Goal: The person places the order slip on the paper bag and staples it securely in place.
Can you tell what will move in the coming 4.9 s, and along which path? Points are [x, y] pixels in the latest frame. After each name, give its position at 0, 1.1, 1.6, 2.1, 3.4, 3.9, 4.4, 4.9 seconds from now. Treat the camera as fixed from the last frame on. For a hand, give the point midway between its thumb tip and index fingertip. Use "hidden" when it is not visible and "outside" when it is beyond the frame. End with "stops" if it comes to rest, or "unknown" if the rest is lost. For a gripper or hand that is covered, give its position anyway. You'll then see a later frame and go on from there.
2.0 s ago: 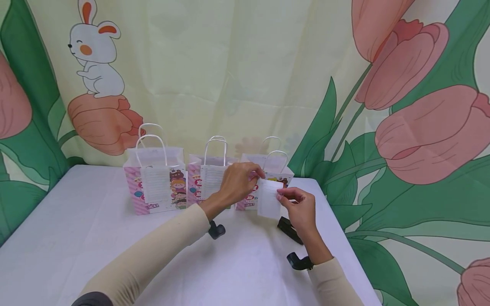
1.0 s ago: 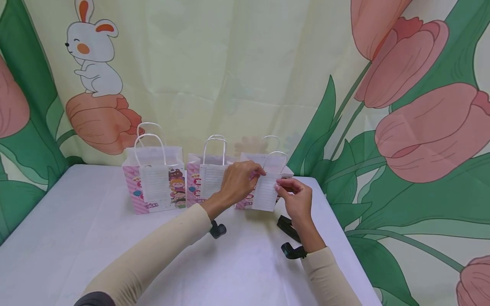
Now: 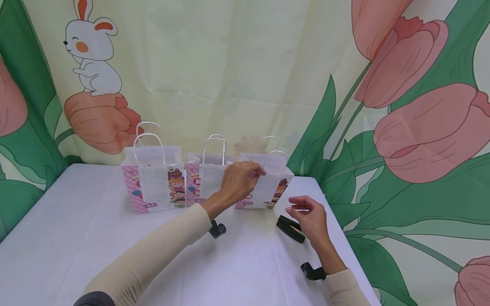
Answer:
black stapler: [290, 229] [290, 228] [290, 227] [290, 226] [290, 210] [287, 202] [284, 192] [283, 183]
right hand: [292, 203] [291, 225] [288, 225] [287, 226] [288, 208] [287, 201] [285, 192] [287, 182]

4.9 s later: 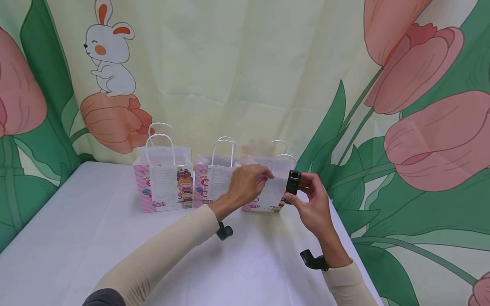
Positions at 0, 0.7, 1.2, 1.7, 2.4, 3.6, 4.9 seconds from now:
black stapler: [292, 186] [291, 176] [287, 174] [282, 175] [283, 174] [283, 173] [302, 183]
right hand: [295, 185] [295, 175] [291, 173] [282, 176] [281, 175] [284, 171] [307, 180]

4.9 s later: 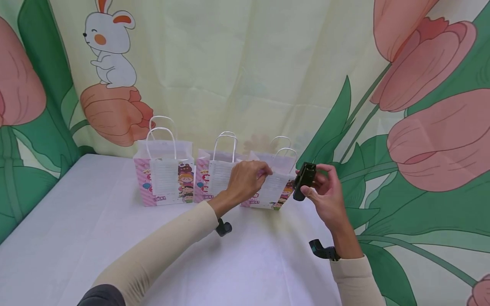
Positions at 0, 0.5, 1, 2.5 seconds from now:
black stapler: [304, 181] [297, 198] [286, 213] [260, 241]
right hand: [310, 178] [303, 197] [289, 213] [260, 245]

